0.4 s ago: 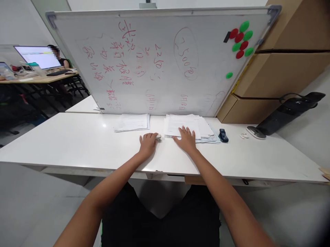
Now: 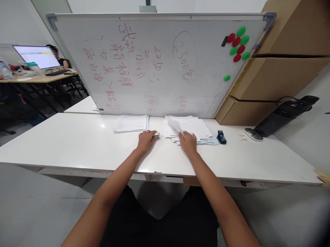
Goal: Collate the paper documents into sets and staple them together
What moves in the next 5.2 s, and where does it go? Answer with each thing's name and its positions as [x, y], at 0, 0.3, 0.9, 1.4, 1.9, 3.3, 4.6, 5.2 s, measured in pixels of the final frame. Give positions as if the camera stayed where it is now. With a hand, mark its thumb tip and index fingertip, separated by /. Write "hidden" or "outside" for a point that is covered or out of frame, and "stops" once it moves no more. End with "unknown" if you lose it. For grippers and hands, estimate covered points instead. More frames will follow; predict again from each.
set of printed text sheets: [176, 126] [179, 123] [173, 126] [175, 126] [178, 125] [172, 125] [196, 121] [196, 125]
left hand: [156, 137]/[157, 133] [155, 137]/[154, 134] [172, 135]/[170, 129] [179, 137]/[175, 128] [173, 134]/[175, 140] [174, 134]/[177, 141] [166, 129]/[163, 119] [164, 127]/[167, 129]
right hand: [180, 133]/[179, 134] [183, 131]/[184, 140] [178, 133]/[179, 138] [179, 134]/[175, 135] [180, 133]/[178, 136] [178, 135]/[179, 141] [204, 130]/[197, 135] [210, 130]/[204, 128]

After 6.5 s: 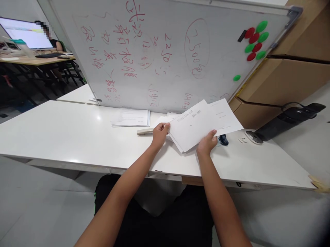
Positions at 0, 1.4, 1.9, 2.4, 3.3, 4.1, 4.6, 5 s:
set of printed text sheets: [201, 124] hidden [149, 168] [156, 185] [156, 170] [149, 148] [146, 153] [143, 160]
loose white sheet: hidden [172, 131] [172, 131] [172, 131] [172, 131] [169, 130] [175, 125] [187, 126]
left hand: [169, 123]/[170, 126] [145, 151]/[170, 139] [135, 169]/[134, 160] [141, 180]/[141, 172] [138, 175]/[139, 167] [139, 149]/[139, 141] [139, 149]/[140, 144] [139, 147]/[141, 145]

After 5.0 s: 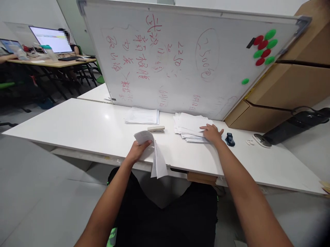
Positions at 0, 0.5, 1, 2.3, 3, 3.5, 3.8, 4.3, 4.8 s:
beige stapler: [156, 128] [156, 128] [156, 128] [158, 143] [159, 144] [159, 145] stops
set of printed text sheets: [154, 152] [165, 146] [165, 148] [172, 158] [173, 160] [173, 163] [176, 163] [199, 172] [195, 165]
left hand: [151, 141]/[152, 140] [154, 142]/[154, 141] [158, 149]/[158, 148] [170, 130]/[169, 129] [174, 137]/[172, 133] [177, 142]/[171, 135] [166, 126]/[164, 122] [155, 147]/[154, 134] [154, 148]/[157, 140]
right hand: [206, 132]/[200, 128] [177, 171]/[175, 148] [182, 158]/[180, 151] [181, 163]/[180, 161] [182, 166]/[181, 163] [181, 165]/[181, 163] [186, 168]/[186, 165] [208, 176]/[208, 169] [203, 171]/[205, 168]

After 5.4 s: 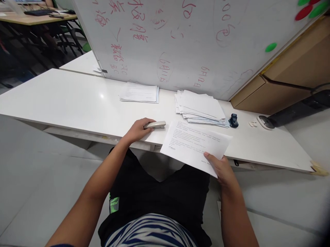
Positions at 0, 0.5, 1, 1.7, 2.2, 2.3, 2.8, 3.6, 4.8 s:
beige stapler: [155, 125] [155, 125] [154, 126] [153, 123] [152, 117] [152, 115] [154, 111] stops
set of printed text sheets: [195, 146] [193, 144] [158, 95] [142, 91] stops
left hand: [152, 128]/[156, 123] [152, 129]/[156, 123] [151, 129]/[156, 123] [151, 127]/[155, 122] [150, 121]/[149, 117] [150, 118]/[149, 114] [192, 116]/[190, 113] [190, 111]/[185, 103] [193, 114]/[188, 103]
right hand: [204, 151]/[206, 146] [203, 150]/[206, 144] [168, 100]/[170, 98] [181, 109]/[185, 99] [194, 110]/[190, 112] [197, 110]/[194, 112] [194, 111]/[199, 106] [194, 110]/[201, 107] [193, 108]/[195, 107]

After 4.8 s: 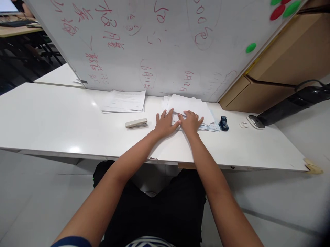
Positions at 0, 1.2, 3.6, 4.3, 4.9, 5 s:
set of sheets with a printed picture: [177, 118] [184, 105] hidden [178, 100] [186, 110] [184, 109]
left hand: [180, 122]/[175, 110] [170, 107]/[162, 100] unknown
right hand: [181, 114]/[183, 113] [197, 113]/[201, 102] [188, 115]/[184, 116] [203, 110]/[197, 112] [201, 110]/[196, 106] [204, 110]/[195, 106]

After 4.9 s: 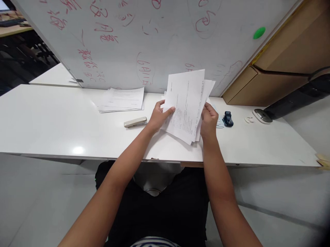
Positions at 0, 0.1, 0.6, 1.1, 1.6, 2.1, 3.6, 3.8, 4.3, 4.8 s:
beige stapler: [136, 123] [136, 123] [136, 123] [136, 123] [136, 123] [136, 123] [136, 123] [141, 120] [143, 137] [145, 134]
set of sheets with a printed picture: [187, 106] [185, 105] [171, 121] [168, 125] [169, 123] [152, 156] [181, 168] [181, 169] [179, 166] [174, 161]
left hand: [174, 107]/[168, 102] [173, 106]/[168, 102] [161, 124]/[161, 121] [157, 134]/[158, 130] [158, 137]/[159, 133] [125, 143]/[151, 142] [139, 143]/[141, 137] [139, 125]/[139, 120] [141, 143]/[145, 137] [156, 125]/[153, 117]
right hand: [204, 105]/[197, 101] [206, 105]/[197, 101] [180, 126]/[182, 118] [172, 133]/[171, 128] [174, 136]/[173, 131] [170, 166]/[158, 155] [195, 172]/[191, 167] [194, 173]/[191, 169] [193, 171]/[189, 166] [186, 166]/[185, 161]

